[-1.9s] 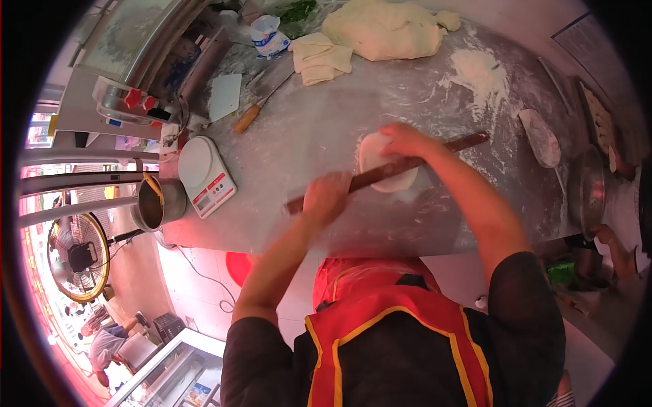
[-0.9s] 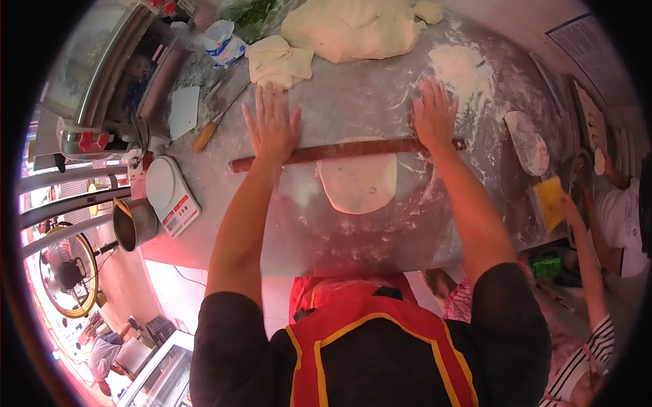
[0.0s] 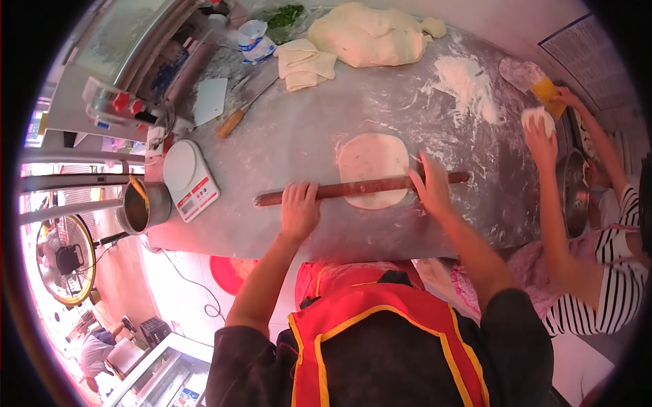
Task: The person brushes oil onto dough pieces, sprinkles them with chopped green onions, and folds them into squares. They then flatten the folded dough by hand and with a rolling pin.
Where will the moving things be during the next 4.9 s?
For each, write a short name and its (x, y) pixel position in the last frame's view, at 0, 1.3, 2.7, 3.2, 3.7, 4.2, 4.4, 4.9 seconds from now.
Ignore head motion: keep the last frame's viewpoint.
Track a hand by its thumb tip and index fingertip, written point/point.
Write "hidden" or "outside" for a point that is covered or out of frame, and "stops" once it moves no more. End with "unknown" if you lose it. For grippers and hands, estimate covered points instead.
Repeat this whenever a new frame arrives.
long wooden rolling pin: (364, 187) (354, 164) (345, 222) (348, 216) (353, 141) (352, 194) (355, 225) (312, 191)
round scallion dough sheet: (374, 171) (374, 171) (355, 180) (361, 184) (363, 173) stops
left hand: (320, 203)/(316, 182) (316, 153)/(298, 129) (311, 238)/(310, 224) (310, 232)/(307, 215) (317, 102)/(302, 79) (307, 185)/(292, 163) (304, 235)/(295, 217) (280, 273)/(267, 270)
right hand: (409, 172)/(420, 149) (410, 151)/(419, 129) (326, 163)/(328, 153) (397, 179)/(404, 171) (412, 109)/(421, 90) (414, 190)/(423, 167) (417, 228)/(421, 206) (295, 139)/(287, 115)

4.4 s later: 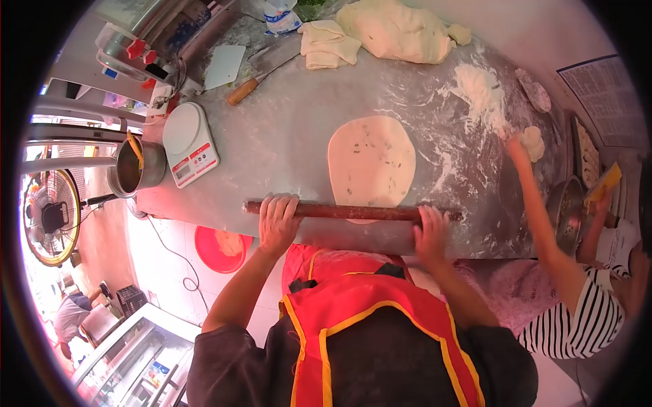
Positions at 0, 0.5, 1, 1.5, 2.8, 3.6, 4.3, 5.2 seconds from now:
long wooden rolling pin: (354, 213) (315, 174) (314, 171) (365, 200) (265, 150) stops
round scallion dough sheet: (372, 167) (372, 167) (372, 167) (372, 167) (288, 191) (392, 29) stops
scallion dough piece: (326, 40) (326, 40) (326, 40) (326, 40) (326, 40) (326, 40) (323, 44) (389, 167)
left hand: (302, 216)/(296, 196) (271, 253)/(257, 248) (274, 255)/(263, 254) (335, 273)/(320, 275) (319, 162)/(315, 154) (306, 25)/(293, 26) (318, 26)/(306, 32) (385, 166)/(377, 143)
right hand: (415, 226)/(423, 204) (308, 116)/(305, 91) (304, 122)/(295, 101) (368, 173)/(362, 148) (349, 201)/(351, 183) (388, 151)/(402, 126) (336, 27)/(345, 29) (403, 172)/(415, 159)

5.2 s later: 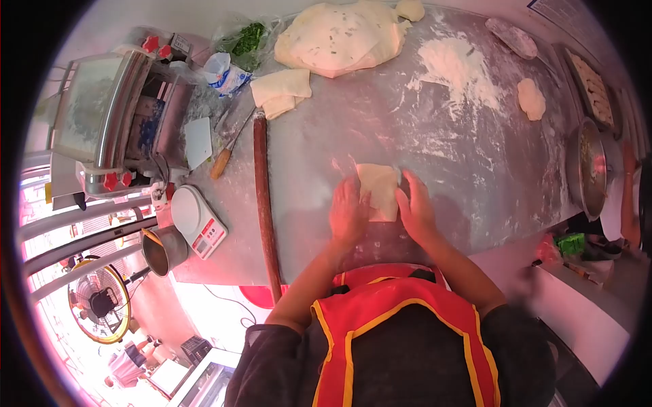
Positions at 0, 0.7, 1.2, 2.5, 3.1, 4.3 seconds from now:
scallion dough piece: (377, 192) (376, 191) (376, 201) (387, 187) (388, 192) (383, 141)
left hand: (371, 195)/(356, 174) (370, 204)/(360, 180) (372, 210)/(370, 191) (375, 174)/(367, 167) (388, 213)/(387, 193) (399, 143)/(391, 117)
right hand: (391, 195)/(401, 175) (383, 209)/(392, 183) (383, 210)/(383, 191) (389, 169)/(395, 165) (397, 213)/(397, 195) (420, 130)/(395, 142)

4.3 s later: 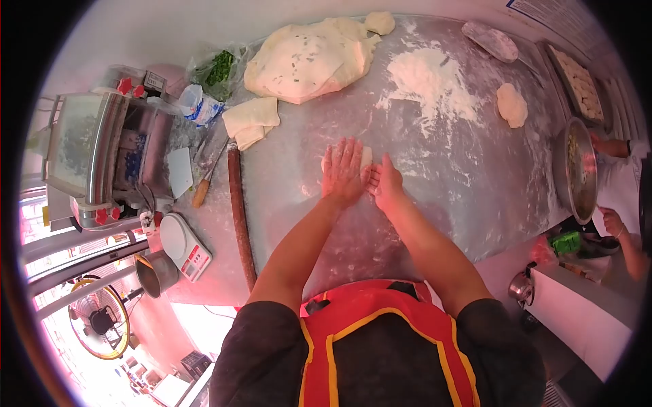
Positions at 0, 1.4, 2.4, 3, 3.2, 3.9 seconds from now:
long wooden rolling pin: (239, 222) (239, 222) (246, 231) (345, 217) (338, 195) (338, 209)
scallion dough piece: (352, 165) (355, 202) (334, 200) (344, 206) stops
left hand: (367, 167)/(358, 141) (343, 186)/(340, 183) (255, 272)/(244, 272) (295, 243)/(276, 226) (286, 198)/(265, 179) (287, 254)/(278, 249)
right hand: (388, 152)/(365, 165) (354, 195)/(359, 171) (328, 214)/(322, 192) (403, 213)/(403, 191) (392, 167)/(397, 144) (444, 151)/(450, 136)

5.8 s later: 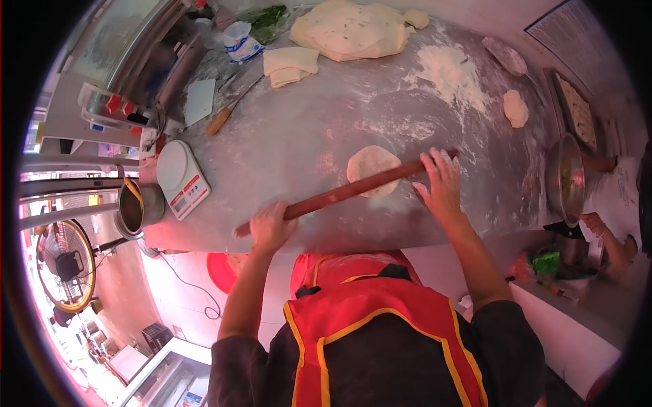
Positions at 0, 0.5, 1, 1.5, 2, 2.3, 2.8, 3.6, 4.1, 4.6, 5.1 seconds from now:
long wooden rolling pin: (348, 190) (372, 148) (371, 170) (359, 166) (353, 206) (343, 192) (349, 120) (352, 176) (350, 181) (343, 213) (352, 190)
scallion dough piece: (374, 171) (374, 171) (374, 171) (374, 171) (322, 182) (356, 160) (356, 160) (356, 160) (356, 160) (301, 194) (345, 162)
left hand: (292, 218)/(285, 207) (326, 127)/(315, 102) (319, 172)/(303, 147) (316, 178)/(306, 152) (318, 228)/(317, 214) (306, 212)/(298, 193) (305, 94)/(289, 72) (302, 177)/(283, 154) (298, 199)/(292, 179) (305, 240)/(302, 228) (308, 198)/(292, 177)
right hand: (424, 178)/(429, 158) (431, 136)/(440, 119) (422, 181)/(434, 157) (416, 169)/(425, 148) (298, 167)/(298, 161) (391, 175)/(396, 165) (401, 95)/(409, 76) (407, 167)/(416, 143) (392, 162)/(402, 138) (284, 179)/(283, 168) (405, 181)/(411, 160)

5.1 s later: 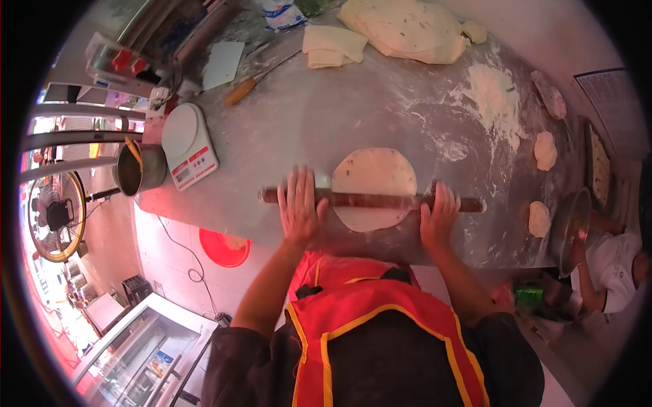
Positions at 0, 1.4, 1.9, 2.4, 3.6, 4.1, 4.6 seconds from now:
long wooden rolling pin: (373, 200) (380, 193) (357, 214) (338, 198) (276, 161) (276, 161) (266, 168)
scallion dough piece: (374, 188) (374, 188) (374, 188) (374, 188) (452, 124) (440, 153) (376, 187)
left hand: (324, 198)/(312, 172) (320, 187)/(309, 158) (308, 281)/(297, 276) (292, 272)/(284, 266) (420, 127)/(406, 103) (403, 150)/(391, 146) (269, 195)/(248, 182)
right hand: (426, 201)/(438, 182) (426, 196)/(438, 174) (379, 190)/(369, 166) (357, 174)/(347, 150) (471, 142)/(472, 140) (446, 181)/(444, 178) (361, 177)/(370, 145)

